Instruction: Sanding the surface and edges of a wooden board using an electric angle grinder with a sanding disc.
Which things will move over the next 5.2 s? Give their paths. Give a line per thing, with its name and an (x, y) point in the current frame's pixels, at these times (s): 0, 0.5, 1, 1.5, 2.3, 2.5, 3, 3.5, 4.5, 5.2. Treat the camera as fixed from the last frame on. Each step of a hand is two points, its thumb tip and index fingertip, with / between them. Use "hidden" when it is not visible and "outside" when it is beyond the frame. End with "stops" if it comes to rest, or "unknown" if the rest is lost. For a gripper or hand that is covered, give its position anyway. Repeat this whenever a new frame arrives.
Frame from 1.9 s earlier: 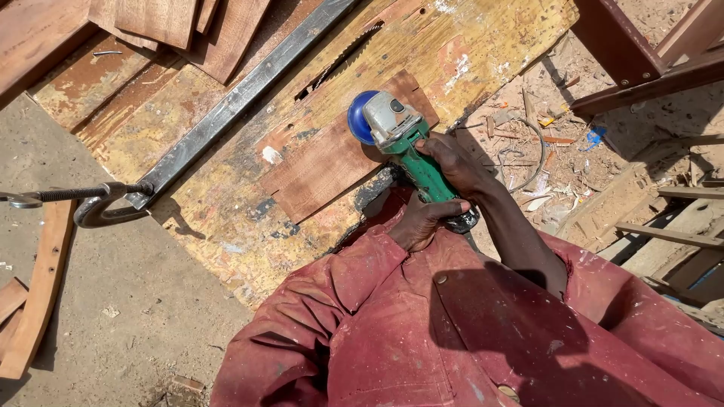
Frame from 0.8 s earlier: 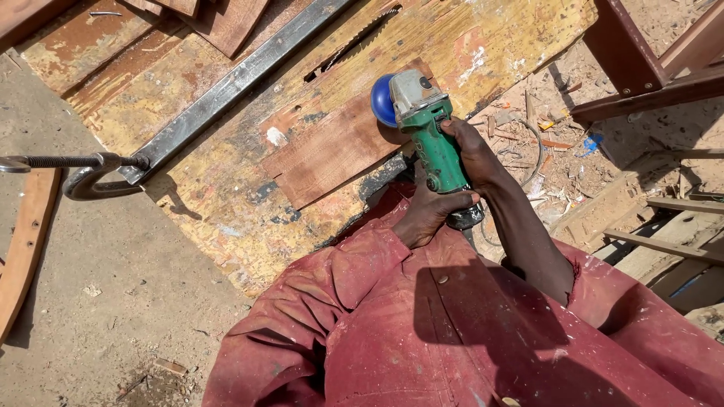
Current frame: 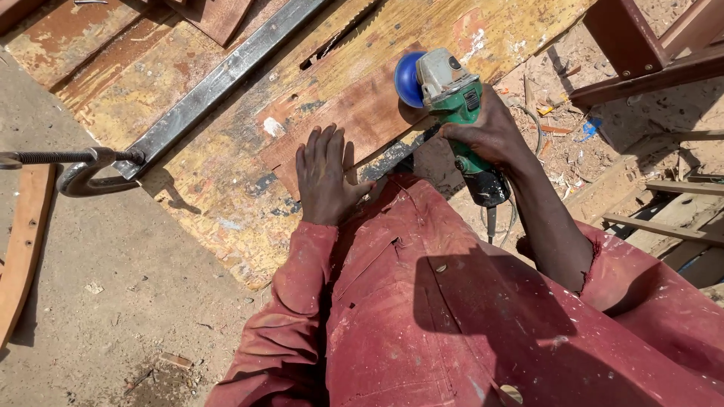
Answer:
green angle grinder with blue disc: (457, 113) (413, 148) (421, 143) (421, 145) (442, 105) (432, 106) (462, 91) (483, 121) (486, 141) (417, 137)
reddish-brown wooden board: (347, 127) (361, 132) (360, 132) (357, 124) (356, 132) (358, 131) stops
left hand: (371, 185)/(342, 130) (328, 213)/(278, 164) (326, 209)/(271, 162) stops
right hand: (434, 127)/(459, 98) (405, 172)/(416, 113) (418, 169)/(427, 112) (417, 172)/(423, 120) (426, 124)/(450, 77) (415, 126)/(441, 80) (444, 105)/(471, 63) (471, 141)/(492, 96) (474, 162)/(496, 120) (410, 162)/(421, 111)

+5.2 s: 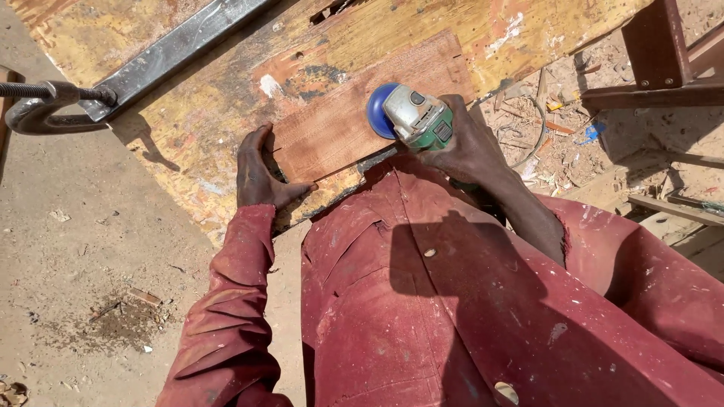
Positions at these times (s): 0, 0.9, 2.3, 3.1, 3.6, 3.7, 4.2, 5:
green angle grinder with blue disc: (429, 131) (424, 140) (457, 91) (583, 140) (508, 140) (469, 140) (407, 147) (368, 130)
reddish-brown wooden board: (370, 112) (365, 112) (368, 110) (395, 102) (343, 122) (333, 139) (310, 152) (300, 155)
left hand: (316, 184)/(267, 127) (316, 187)/(264, 127) (315, 179)/(266, 123) (338, 200)/(320, 145) (292, 201)/(281, 223) (281, 214)/(270, 232) (232, 184)/(235, 194) (229, 184)/(225, 211)
right hand: (417, 158)/(438, 102) (413, 172)/(433, 115) (437, 114)/(473, 63) (557, 144)/(606, 121) (487, 153)/(524, 113) (449, 162)/(483, 111) (396, 173)/(420, 120) (363, 159)/(375, 102)

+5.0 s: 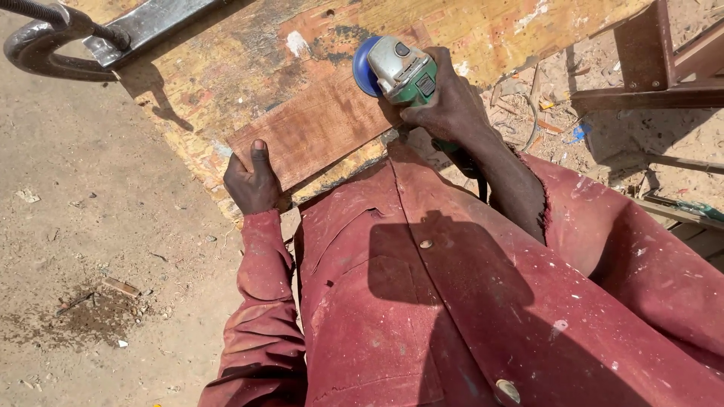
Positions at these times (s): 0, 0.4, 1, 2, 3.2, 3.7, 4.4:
green angle grinder with blue disc: (412, 88) (395, 82) (438, 102) (447, 125) (457, 70) (477, 84) (381, 115)
left hand: (258, 142)/(249, 174) (259, 142)/(252, 173) (259, 141)/(253, 175) (256, 142)/(256, 158) (263, 139)/(257, 169) stops
right hand: (405, 119)/(421, 59) (391, 114)/(404, 54) (422, 131)/(450, 78) (431, 151)/(460, 100) (447, 98)/(472, 44) (459, 111)/(488, 62) (373, 146)/(391, 90)

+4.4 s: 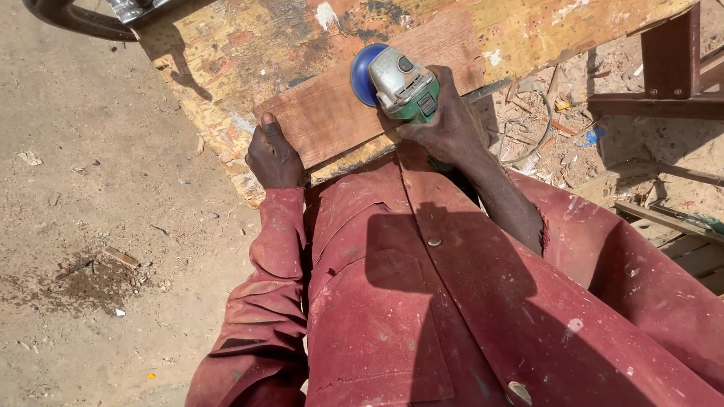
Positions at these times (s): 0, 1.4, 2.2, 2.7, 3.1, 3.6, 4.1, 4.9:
green angle grinder with blue disc: (412, 99) (412, 132) (501, 119) (499, 123) (447, 114) (421, 93) (616, 113) (507, 145)
reddish-brown wooden board: (366, 93) (372, 93) (370, 91) (371, 90) (371, 89) (376, 90) stops
left hand: (265, 119)/(277, 149) (268, 116)/(282, 143) (265, 118)/(281, 144) (265, 118)/(278, 140) (266, 116)/(278, 142) (273, 115)/(281, 152) (276, 143)/(240, 110) (227, 131)/(268, 123)
right hand: (401, 132)/(425, 74) (404, 163)/(428, 107) (481, 145)/(520, 103) (480, 149)/(519, 106) (436, 144)/(465, 92) (416, 125)/(432, 67) (589, 114)/(633, 97) (484, 179)/(521, 99)

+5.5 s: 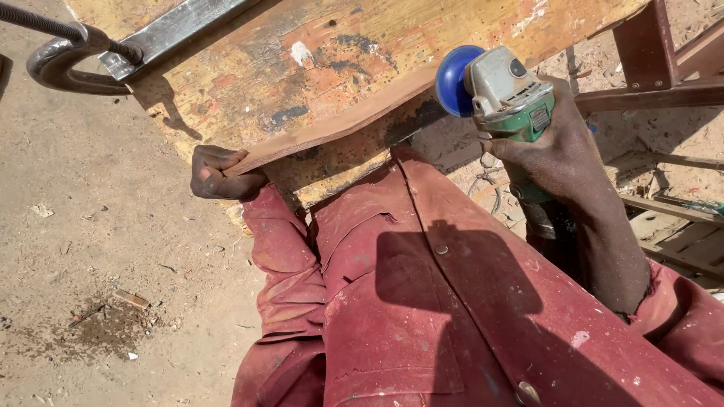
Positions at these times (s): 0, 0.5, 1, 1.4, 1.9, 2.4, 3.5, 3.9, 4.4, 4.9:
green angle grinder with blue disc: (518, 122) (491, 126) (424, 142) (549, 97) (432, 169) (506, 115) (641, 127) (647, 111) (521, 94) (435, 121)
reddish-brown wooden board: (348, 120) (346, 116) (340, 118) (343, 128) (366, 124) (354, 117) (359, 117) (331, 14) (381, 81) (375, 92)
left hand: (197, 173)/(236, 163) (196, 170)/(235, 161) (197, 172)/(225, 176) (193, 151)/(225, 172) (273, 161)/(279, 155) (271, 167)/(275, 153) (387, 122)/(364, 73) (315, 21)/outside (398, 164)/(369, 143) (344, 175)/(282, 116)
right hand: (494, 146)/(534, 81) (477, 160)/(502, 91) (422, 175)/(429, 97) (523, 118)/(573, 58) (400, 179)/(421, 169) (488, 150)/(528, 82) (613, 130)/(661, 111) (617, 116)/(666, 92) (500, 116)/(537, 59) (433, 151)/(437, 92)

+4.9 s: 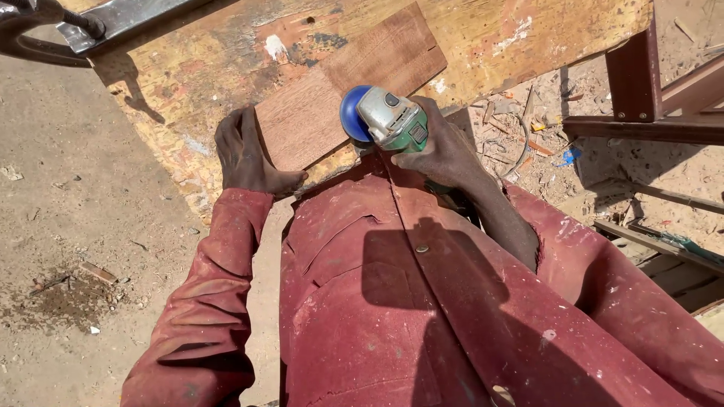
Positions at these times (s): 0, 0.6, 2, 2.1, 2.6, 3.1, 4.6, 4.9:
green angle grinder with blue disc: (402, 130) (413, 115) (416, 108) (411, 122) (413, 134) (437, 99) (389, 156) (381, 111)
reddish-brown wooden board: (348, 93) (346, 104) (350, 100) (348, 98) (350, 99) (346, 99) (336, 105) (340, 104)
left hand: (310, 173)/(249, 105) (304, 177)/(246, 111) (308, 183)/(246, 105) (306, 185)/(244, 107) (304, 184)/(244, 106) (301, 177)/(250, 111) (290, 192)/(225, 114) (293, 192)/(225, 113)
right hand: (396, 159)/(406, 101) (403, 146)/(423, 86) (400, 119)/(424, 83) (402, 151)/(422, 96) (406, 163)/(426, 107) (419, 125)/(451, 74) (381, 188)/(393, 130) (370, 141)/(388, 85)

